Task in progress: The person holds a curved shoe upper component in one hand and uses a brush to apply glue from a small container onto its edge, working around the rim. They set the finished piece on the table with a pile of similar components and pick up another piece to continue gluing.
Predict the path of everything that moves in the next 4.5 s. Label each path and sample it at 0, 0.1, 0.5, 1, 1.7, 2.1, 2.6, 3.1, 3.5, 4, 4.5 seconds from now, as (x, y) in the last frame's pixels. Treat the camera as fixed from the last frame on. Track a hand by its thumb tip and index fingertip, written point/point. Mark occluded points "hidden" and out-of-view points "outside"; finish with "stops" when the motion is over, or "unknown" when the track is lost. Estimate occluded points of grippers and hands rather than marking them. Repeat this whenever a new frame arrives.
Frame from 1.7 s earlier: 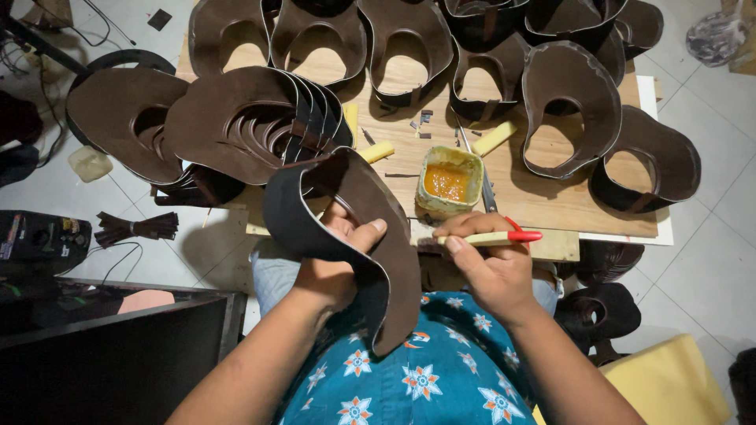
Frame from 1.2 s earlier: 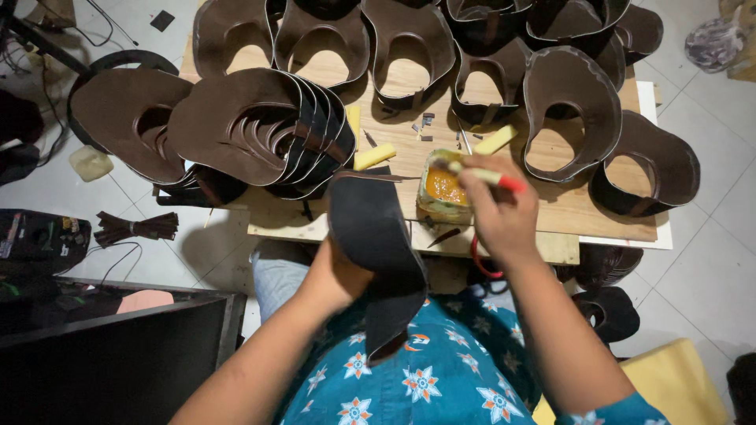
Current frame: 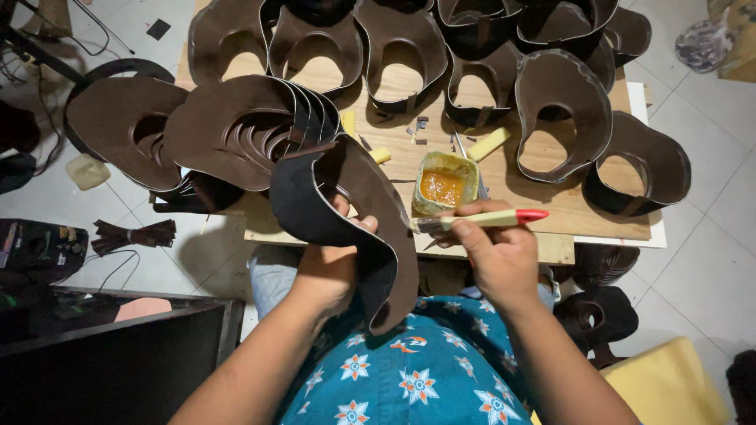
brown and black shoe upper: (352, 224) (351, 222) (352, 221) (335, 225) (324, 229) (334, 229) (334, 257) (369, 288) (371, 296) (363, 289) (360, 291)
red-tipped glue brush: (482, 220) (472, 226) (485, 222) (481, 235) (479, 236) (475, 172) (475, 174) (488, 193) (474, 205) (485, 208) (489, 216)
left hand: (371, 221)/(359, 214) (371, 223)/(359, 219) (373, 225)/(367, 216) (371, 219)/(384, 208) (366, 224)/(385, 222) (326, 196)/(305, 153) (329, 209)/(337, 187) (376, 241)/(387, 235) (385, 247)/(404, 217) (371, 242)/(388, 223) (369, 239)/(389, 214)
right hand: (462, 227)/(463, 213) (455, 232)/(455, 221) (459, 225)/(465, 214) (457, 239)/(461, 230) (458, 236)/(459, 226) (465, 175)/(475, 164) (464, 176)/(476, 164) (467, 199)/(464, 186) (457, 211)/(451, 195) (467, 211)/(467, 201) (467, 219)/(469, 210)

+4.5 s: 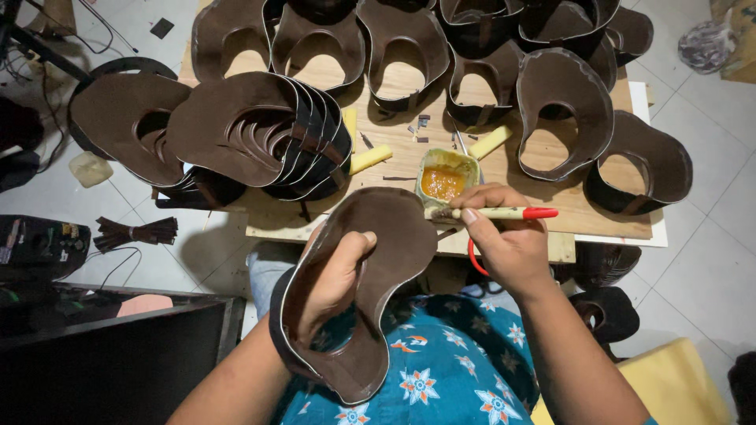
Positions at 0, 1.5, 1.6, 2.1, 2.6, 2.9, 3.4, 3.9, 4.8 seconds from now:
brown and black shoe upper: (360, 287) (373, 287) (369, 280) (368, 278) (373, 282) (375, 268) (376, 252) (374, 256) (364, 256)
red-tipped glue brush: (490, 214) (494, 195) (495, 195) (487, 208) (494, 189) (462, 171) (472, 171) (488, 200) (474, 216)
left hand: (370, 235)/(390, 211) (391, 228)/(400, 202) (386, 229)/(392, 199) (381, 234)/(390, 209) (384, 246)/(395, 237) (386, 265)/(397, 242) (364, 228)/(365, 192) (392, 235)/(398, 204) (386, 237)/(393, 205)
right hand: (468, 216)/(470, 207) (469, 197)/(471, 182) (473, 195)/(472, 183) (466, 207)/(464, 196) (475, 193)/(475, 185) (445, 179)/(456, 161) (457, 178)/(476, 156) (469, 201)/(466, 190) (449, 220)/(449, 207)

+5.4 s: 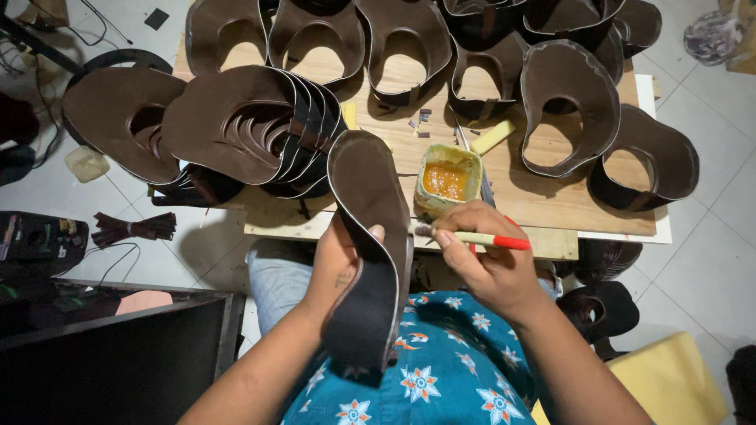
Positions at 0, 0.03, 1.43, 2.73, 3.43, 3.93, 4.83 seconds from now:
brown and black shoe upper: (371, 254) (372, 254) (378, 262) (358, 227) (391, 247) (369, 220) (420, 194)
red-tipped glue brush: (470, 237) (470, 235) (470, 222) (462, 239) (524, 204) (491, 215) (496, 209)
left hand: (382, 229)/(382, 205) (381, 229)/(382, 205) (389, 237)/(393, 241) (382, 240)/(382, 231) (361, 234)/(363, 194) (359, 231)/(358, 231) (403, 232)/(404, 205)
right hand: (441, 238)/(442, 230) (442, 237)/(443, 229) (447, 225)/(445, 210) (440, 247)/(441, 238) (507, 197)/(509, 195) (496, 206)/(476, 210) (464, 255)/(466, 196)

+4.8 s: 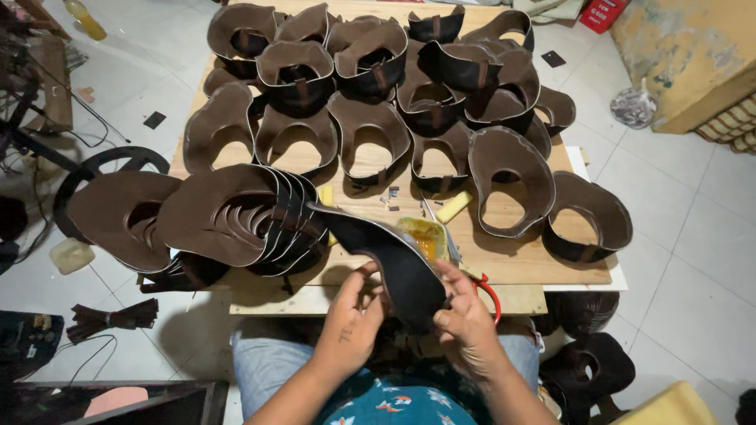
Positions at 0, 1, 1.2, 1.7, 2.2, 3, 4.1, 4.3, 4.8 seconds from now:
brown and black shoe upper: (393, 262) (439, 105) stops
brown and black shoe upper: (224, 213) (224, 213) (224, 213) (224, 213) (224, 213) (275, 227) (342, 265) (350, 283) (337, 291)
red-tipped glue brush: (463, 272) (463, 272) (463, 272) (462, 278) (456, 275) (456, 275) (466, 276) (475, 277) (466, 256)
small square glue container: (422, 240) (422, 240) (422, 240) (422, 240) (422, 240) (422, 240) (422, 240) (417, 263) (408, 265)
left hand: (381, 299)/(380, 273) (359, 279)/(350, 277) (358, 279)/(349, 276) (360, 278)/(353, 268) (363, 277)/(355, 263) (339, 267)/(349, 254) (381, 290)/(382, 281) (383, 308)/(391, 286) (384, 313)/(389, 294)
right hand: (438, 316)/(437, 260) (437, 149)/(496, 111) (474, 218)/(500, 195) (461, 281)/(460, 273) (358, 274)/(355, 263) (373, 271)/(357, 258) (466, 264)/(445, 260) (486, 264)/(451, 259) (454, 259)/(454, 248)

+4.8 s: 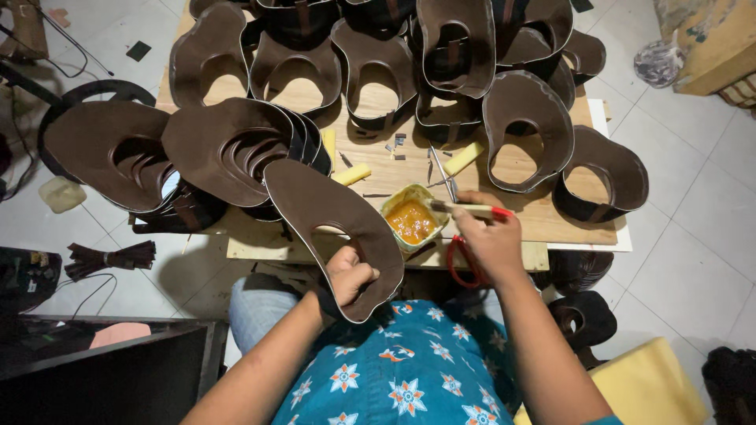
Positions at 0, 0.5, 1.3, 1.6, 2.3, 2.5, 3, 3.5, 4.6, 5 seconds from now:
brown and black shoe upper: (339, 240) (343, 232) (366, 233) (367, 237) (353, 239) (350, 240) (363, 264) (357, 292) (367, 259) (321, 279)
red-tipped glue brush: (472, 210) (429, 204) (465, 221) (458, 230) (446, 253) (446, 257) (446, 255) (449, 249) (444, 212) (421, 213)
left hand: (385, 264)/(390, 246) (385, 257)/(382, 243) (382, 244)/(374, 254) (382, 245)/(373, 255) (374, 235)/(378, 222) (379, 250)/(376, 225) (379, 250)/(381, 234) (381, 252)/(385, 225) (359, 247)/(356, 226) (375, 252)/(382, 247)
right hand: (459, 213)/(460, 201) (419, 209)/(427, 199) (442, 227)/(444, 219) (435, 237)/(440, 225) (422, 264)/(424, 252) (420, 259)/(426, 246) (421, 262)/(424, 250) (424, 254)/(430, 245) (432, 214)/(443, 196) (408, 218)/(422, 188)

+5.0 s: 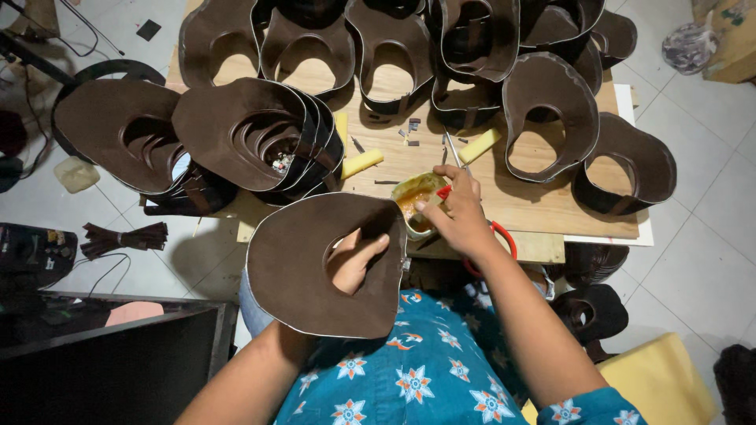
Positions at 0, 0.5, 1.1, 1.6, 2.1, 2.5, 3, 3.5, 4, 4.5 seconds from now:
brown and black shoe upper: (331, 266) (322, 270) (377, 278) (378, 259) (353, 280) (366, 277) (358, 290) (360, 284) (372, 290) (338, 286)
red-tipped glue brush: (433, 201) (481, 208) (447, 224) (451, 230) (446, 244) (456, 242) (450, 239) (444, 253) (469, 224) (424, 197)
left hand: (386, 239)/(393, 235) (370, 257)/(370, 222) (382, 232)/(383, 212) (380, 231)/(384, 215) (373, 220)/(376, 200) (379, 231)/(385, 217) (377, 219)/(378, 202) (372, 219)/(370, 199) (372, 230)/(352, 187) (336, 222)/(331, 211)
right hand: (420, 206)/(436, 175) (470, 203)/(464, 202) (424, 236)/(428, 224) (425, 245)/(429, 235) (425, 257)/(429, 247) (427, 246)/(432, 236) (427, 252)/(431, 243) (423, 263)/(425, 255) (448, 229)/(446, 220) (417, 204)/(419, 189)

